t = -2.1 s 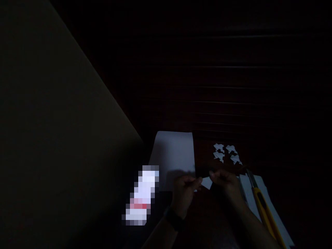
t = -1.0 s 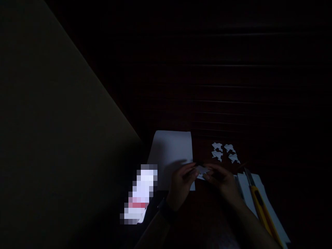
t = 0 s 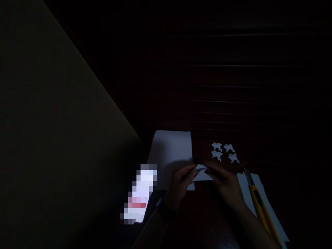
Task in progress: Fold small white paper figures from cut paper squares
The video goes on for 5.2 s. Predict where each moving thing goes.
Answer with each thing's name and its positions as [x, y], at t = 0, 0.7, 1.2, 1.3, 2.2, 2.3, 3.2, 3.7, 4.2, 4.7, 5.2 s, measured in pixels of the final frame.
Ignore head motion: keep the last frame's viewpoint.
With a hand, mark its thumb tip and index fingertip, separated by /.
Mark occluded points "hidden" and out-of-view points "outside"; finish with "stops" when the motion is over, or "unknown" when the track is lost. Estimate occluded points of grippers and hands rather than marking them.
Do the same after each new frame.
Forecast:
small folded white paper triangle: [202, 173] [201, 176] [202, 175] [202, 177] [200, 197] [200, 198] [200, 190] [199, 190] [199, 189] [201, 192] [202, 194]
left hand: [196, 171]/[198, 165] [196, 171]/[197, 164] [200, 174]/[201, 165] [199, 173]/[202, 169] [203, 182]/[204, 183] [203, 183]/[204, 183] [199, 175]/[199, 183] [200, 176]/[201, 182] [199, 175]/[201, 180] [202, 185]/[205, 182] [202, 181]/[204, 185]
right hand: [209, 174]/[206, 165] [207, 175]/[205, 175] [208, 178]/[206, 173] [207, 177]/[205, 168] [207, 196]/[203, 192] [206, 196]/[204, 193] [202, 182]/[202, 186] [201, 181]/[204, 183] [201, 183]/[203, 179] [204, 185]/[209, 182] [204, 187]/[210, 184]

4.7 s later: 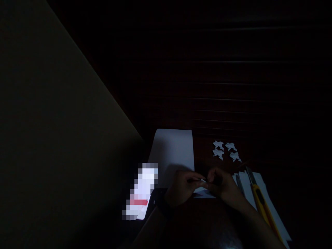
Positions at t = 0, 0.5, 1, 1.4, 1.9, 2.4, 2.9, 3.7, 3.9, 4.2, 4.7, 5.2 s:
small folded white paper triangle: [203, 190] [204, 192] [204, 190] [204, 192] [206, 193] [206, 194] [205, 193] [204, 195] [204, 198] [205, 195] [199, 168] [201, 173]
left hand: [204, 183]/[206, 181] [204, 179]/[206, 183] [203, 177]/[204, 182] [206, 181]/[209, 184] [205, 184]/[210, 187] [207, 184]/[206, 190] [204, 183]/[204, 189] [204, 188]/[206, 192] [203, 188]/[206, 190] [205, 185]/[206, 189] [192, 164]/[194, 173] [194, 166]/[197, 175]
right hand: [206, 183]/[210, 181] [205, 185]/[211, 182] [205, 187]/[210, 181] [206, 189]/[210, 181] [207, 189]/[209, 180] [208, 190]/[213, 183] [207, 189]/[209, 179] [204, 190]/[209, 183] [205, 194]/[205, 182] [204, 189]/[206, 180] [207, 177]/[206, 161] [207, 182]/[205, 168]

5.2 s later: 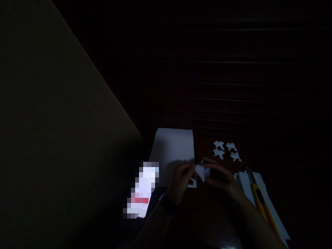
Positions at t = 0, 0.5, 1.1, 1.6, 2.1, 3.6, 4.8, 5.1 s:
small folded white paper triangle: [202, 172] [202, 174] [205, 181] stops
left hand: [196, 165]/[198, 174] [197, 167]/[200, 175] [202, 172]/[202, 182] [202, 174]/[205, 177] [203, 174]/[206, 176] [200, 172]/[202, 174] [202, 172]/[205, 174] [203, 173]/[205, 174]
right hand: [208, 180]/[206, 167] [208, 182]/[205, 171] [206, 189]/[202, 183] [205, 190]/[203, 185] [206, 187]/[203, 183] [206, 188]/[204, 177] [205, 178]/[206, 175] [206, 178]/[206, 176]

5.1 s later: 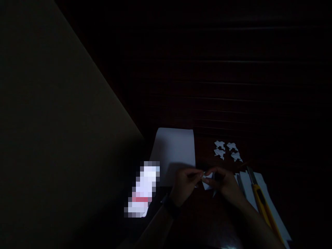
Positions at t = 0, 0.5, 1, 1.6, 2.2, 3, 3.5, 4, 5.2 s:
small folded white paper triangle: [207, 182] [208, 181] [209, 183] [205, 171] [206, 171] [205, 172] [207, 173] [206, 174] [206, 177]
left hand: [203, 173]/[205, 174] [203, 174]/[205, 175] [205, 176]/[205, 178] [200, 168]/[201, 168] [202, 170]/[203, 169] [202, 172]/[201, 173] [203, 172]/[205, 173] [202, 173]/[203, 174] [202, 177]/[203, 183]
right hand: [206, 178]/[207, 176] [206, 180]/[204, 171] [206, 180]/[204, 174] [206, 174]/[211, 159] [208, 173]/[210, 161] [208, 173]/[209, 165] [209, 173]/[211, 166] [207, 174]/[209, 168] [206, 182]/[206, 174]

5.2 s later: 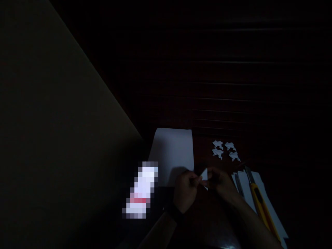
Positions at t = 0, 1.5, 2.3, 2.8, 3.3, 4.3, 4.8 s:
small folded white paper triangle: [204, 177] [205, 196] outside outside outside outside outside
left hand: [200, 177]/[201, 183] [199, 196]/[201, 202] outside outside outside unknown
right hand: [204, 182]/[205, 174] [203, 202]/[203, 184] outside outside outside outside unknown

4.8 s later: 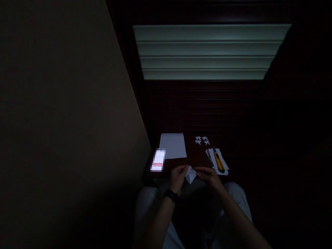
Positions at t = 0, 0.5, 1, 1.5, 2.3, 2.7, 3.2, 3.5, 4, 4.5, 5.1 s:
small folded white paper triangle: [190, 174] [194, 181] [195, 182] [196, 178] [194, 177] [193, 178] [194, 176] [195, 175] [193, 180] [194, 184] [193, 183]
left hand: [189, 167]/[190, 167] [195, 172]/[196, 173] [197, 173]/[198, 173] [197, 169]/[197, 169] [195, 169]/[196, 172] [195, 170]/[197, 172] [193, 169]/[197, 172] [194, 169]/[199, 172] [197, 176]/[198, 175] [195, 177]/[199, 173] [197, 175]/[198, 172]
right hand: [198, 174]/[195, 169] [200, 182]/[197, 178] [200, 181]/[198, 180] [198, 173]/[198, 173] [196, 172]/[199, 174] [197, 172]/[200, 173] [196, 176]/[198, 169] [196, 176]/[198, 168] [197, 180]/[198, 171] [196, 180]/[197, 175] [195, 185]/[194, 169]

